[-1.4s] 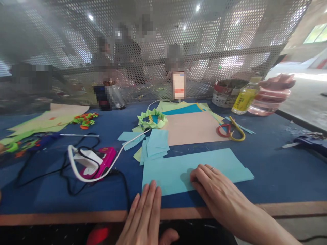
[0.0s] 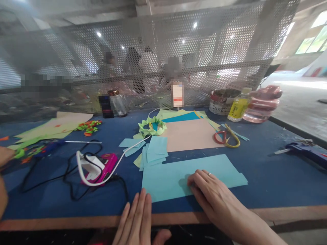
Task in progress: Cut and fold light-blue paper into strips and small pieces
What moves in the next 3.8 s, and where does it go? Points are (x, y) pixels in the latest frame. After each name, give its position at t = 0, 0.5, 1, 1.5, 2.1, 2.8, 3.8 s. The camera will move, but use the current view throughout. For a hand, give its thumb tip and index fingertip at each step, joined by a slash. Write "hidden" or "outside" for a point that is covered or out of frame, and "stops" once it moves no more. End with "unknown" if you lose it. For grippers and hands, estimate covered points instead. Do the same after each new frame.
long light-blue paper sheet: (191, 176) (191, 179) (189, 185) (189, 183) (181, 134) (157, 151) (187, 156)
scissors with red and yellow handles: (226, 137) (226, 137) (226, 137) (231, 136) (240, 162) (208, 137) (206, 141)
left hand: (167, 230)/(154, 196) (158, 199)/(157, 182) (187, 192)/(185, 163) (190, 191)/(192, 174) (181, 135)/(179, 132) (168, 128)/(164, 129) unknown
right hand: (196, 185)/(190, 190) (208, 187)/(204, 191) (226, 136)/(230, 134) (232, 142)/(237, 132) (233, 165)/(221, 149) (202, 123)/(198, 133) (196, 143)/(198, 136)

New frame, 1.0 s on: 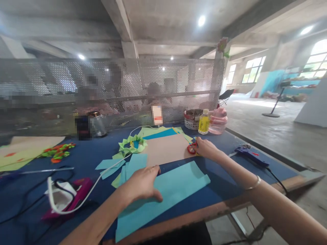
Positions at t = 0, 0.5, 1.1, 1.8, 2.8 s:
long light-blue paper sheet: (163, 194) (162, 190) (154, 148) (133, 164) (160, 166)
scissors with red and yellow handles: (195, 146) (198, 145) (195, 163) (176, 147) (175, 151)
left hand: (162, 200)/(161, 174) (161, 195)/(165, 182) (154, 148)/(153, 146) (143, 143)/(140, 144) unknown
right hand: (194, 146)/(197, 144) (198, 150)/(201, 142) (186, 165)/(183, 156) (170, 137)/(169, 145) (165, 153)/(169, 148)

